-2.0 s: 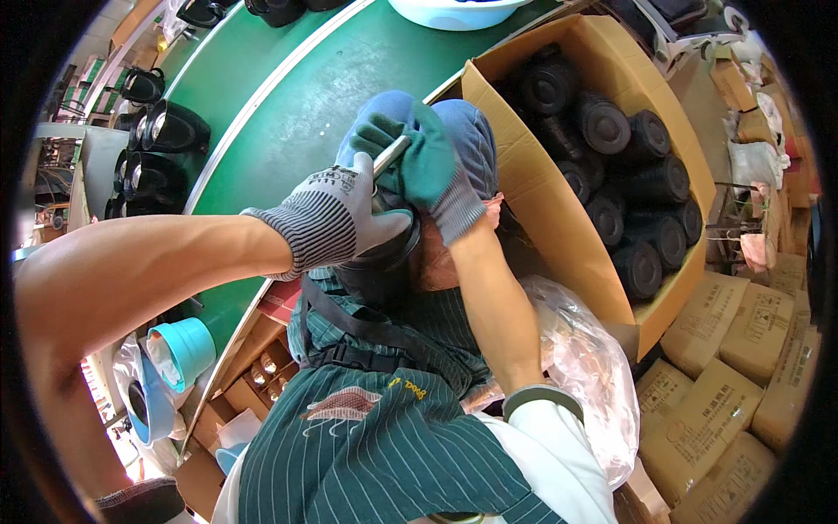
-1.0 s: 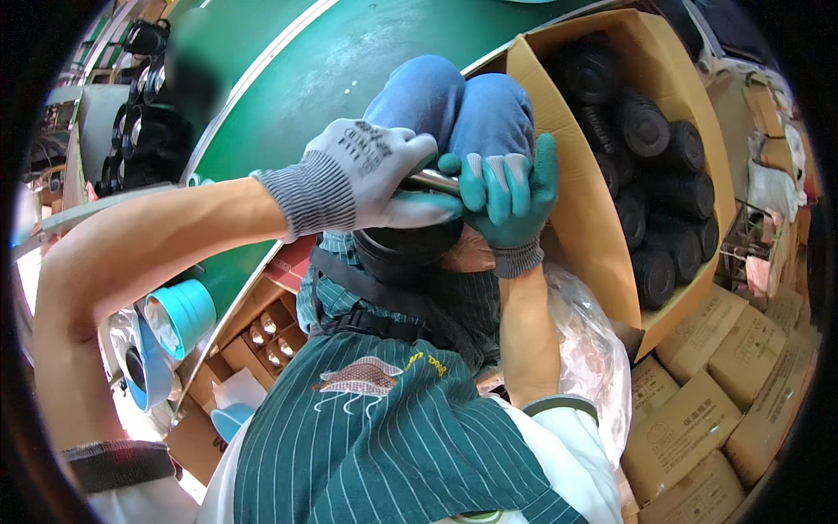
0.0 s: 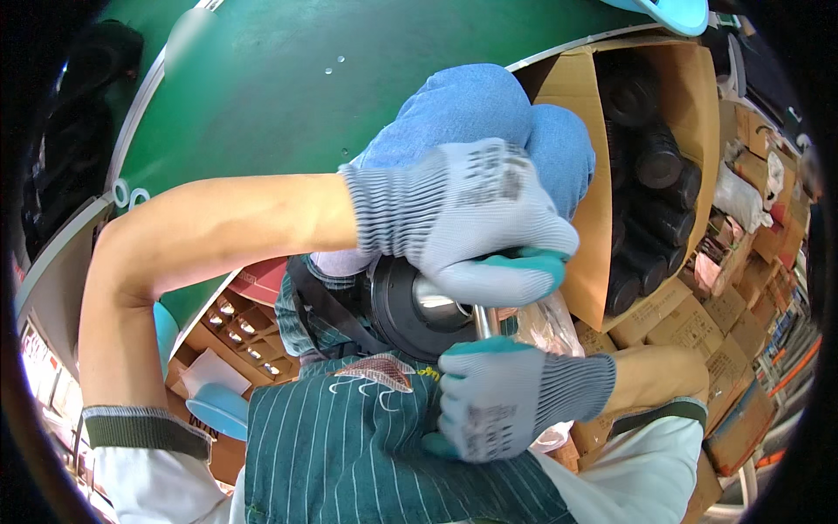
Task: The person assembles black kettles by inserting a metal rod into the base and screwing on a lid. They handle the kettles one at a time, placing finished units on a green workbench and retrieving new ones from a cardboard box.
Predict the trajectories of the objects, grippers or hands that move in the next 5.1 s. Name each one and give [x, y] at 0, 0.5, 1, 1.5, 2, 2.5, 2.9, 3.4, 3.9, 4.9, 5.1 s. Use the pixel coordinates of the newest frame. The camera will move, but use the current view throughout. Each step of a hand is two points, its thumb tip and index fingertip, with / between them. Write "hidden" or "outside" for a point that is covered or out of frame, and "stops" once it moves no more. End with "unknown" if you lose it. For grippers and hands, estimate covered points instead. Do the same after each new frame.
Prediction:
metal T-handle wrench: [477, 309] [478, 303] [174, 129] [176, 155] stops
glossy black kettle: [419, 309] [419, 309] [431, 284] [493, 247] outside hidden hidden hidden hidden hidden hidden
stack of black lids: hidden hidden hidden hidden hidden [649, 94] [649, 94] [649, 94] [625, 88] [714, 148] [514, 4]
left hand: [535, 290]/[515, 260] [535, 289]/[523, 256] [191, 126]/[176, 124] [312, 297]/[279, 268] unknown
right hand: [449, 404]/[451, 389] [422, 436]/[451, 407] [428, 358]/[441, 297] [575, 307]/[593, 246] [556, 231]/[517, 176] [649, 265]/[632, 235] [645, 170]/[633, 171] [674, 88]/[671, 82] [649, 55]/[641, 62] [730, 113]/[708, 92] outside

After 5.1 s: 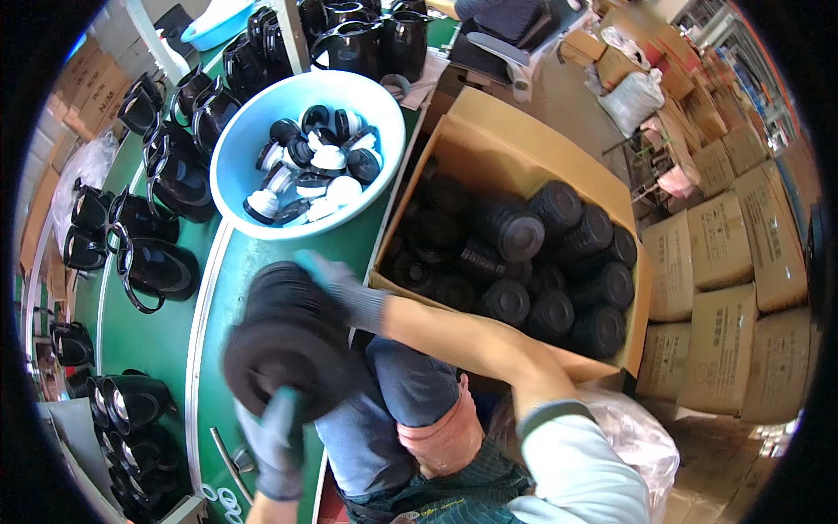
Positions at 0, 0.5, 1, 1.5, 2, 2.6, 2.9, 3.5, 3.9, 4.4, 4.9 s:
stack of black lids: [293, 341] [205, 288] [213, 261] [208, 254] stops
stack of black lids: [511, 231] [511, 231] [511, 231] [511, 231] [488, 209] [479, 191] [463, 186] [490, 196] [279, 291] [269, 288] [268, 278]
left hand: [287, 392]/[260, 348] [183, 281]/[205, 279] [181, 246]/[208, 253] [321, 302]/[294, 245] [501, 209]/[472, 183] [484, 168]/[476, 178] [452, 159]/[451, 171] [473, 183]/[466, 175] [228, 321]/[245, 298] [228, 298]/[236, 286] [205, 367]/[183, 331]
right hand: [304, 253]/[303, 263] [268, 242]/[282, 260] [260, 229]/[244, 255] [541, 262]/[543, 261] [519, 223]/[513, 236] [518, 196]/[497, 200] [501, 205]/[493, 225] [530, 212]/[503, 203] [345, 262]/[327, 267] [323, 278]/[326, 276] [491, 235]/[485, 243]

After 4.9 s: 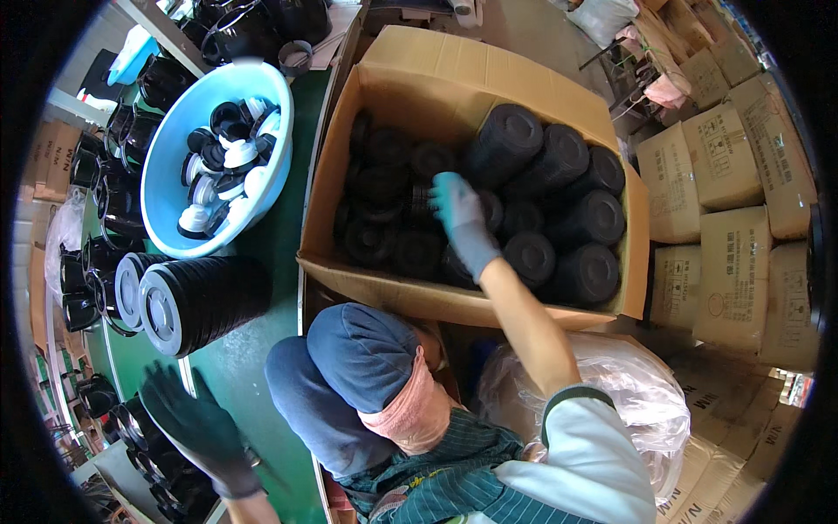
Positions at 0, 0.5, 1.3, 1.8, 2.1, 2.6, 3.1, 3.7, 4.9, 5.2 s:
short stack of black lids: [422, 202] [425, 206] [432, 210] [418, 180] [225, 415] [212, 353] [204, 364] stops
glossy black kettle: hidden hidden hidden [148, 417] [148, 417] [148, 417] [148, 417] [149, 434] [293, 438] [287, 434]
round black lid: hidden hidden hidden hidden hidden hidden hidden hidden [153, 351] [159, 323]
left hand: [157, 402]/[145, 373] [384, 191]/[360, 203] [419, 210]/[403, 194] [396, 265]/[357, 212] [234, 453]/[234, 408] [218, 365]/[235, 339] [212, 379]/[218, 363] [170, 447]/[153, 440] [298, 452]/[295, 426] [299, 448]/[297, 419]
right hand: [431, 182]/[431, 190] [439, 183]/[463, 198] [442, 190]/[469, 200] [480, 186]/[507, 168] [277, 462]/[253, 442] [222, 389]/[192, 373] [233, 385]/[203, 378] [223, 454]/[180, 435] [189, 383]/[129, 321] [189, 359]/[138, 297]

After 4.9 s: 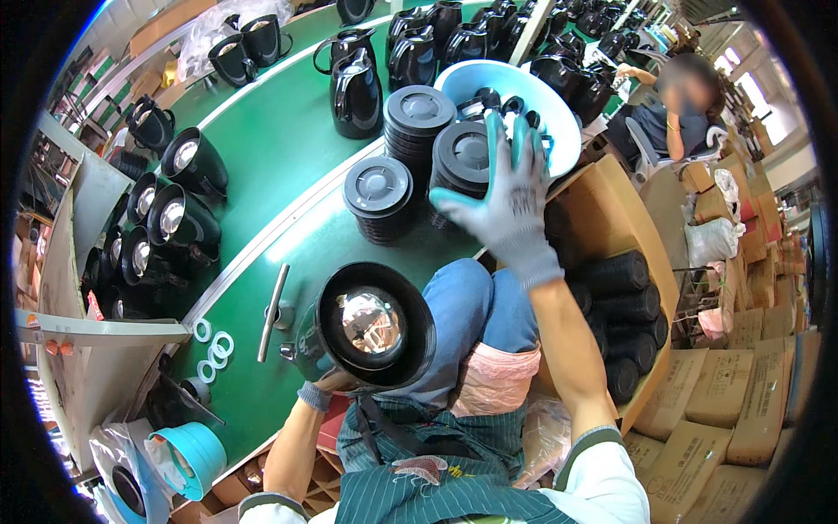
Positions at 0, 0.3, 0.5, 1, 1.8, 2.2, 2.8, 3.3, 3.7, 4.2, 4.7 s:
glossy black kettle: [364, 330] [367, 322] [379, 329] [407, 366] [412, 362] [414, 383] [416, 371] [424, 378] [415, 364] [413, 387] [515, 365]
round black lid: [467, 153] [472, 149] [430, 299] [482, 377] [496, 361] [486, 398] [495, 359] [503, 363] [508, 353] [506, 410] [573, 339]
left hand: [362, 344]/[372, 323] [374, 341]/[385, 319] [378, 344]/[393, 320] [377, 354]/[402, 335] [365, 344]/[362, 321] [370, 345]/[374, 322] [359, 348]/[360, 325] [353, 358]/[364, 336] [347, 349]/[346, 325] [346, 363]/[349, 345] [424, 394]/[437, 359]
right hand: [442, 200]/[493, 124] [448, 190]/[481, 121] [433, 363]/[438, 243] [464, 438]/[484, 342] [492, 371]/[496, 309] [464, 451]/[491, 384] [485, 364]/[483, 322] [500, 382]/[498, 297] [512, 379]/[486, 310] [494, 459]/[521, 362] [589, 370]/[564, 306]

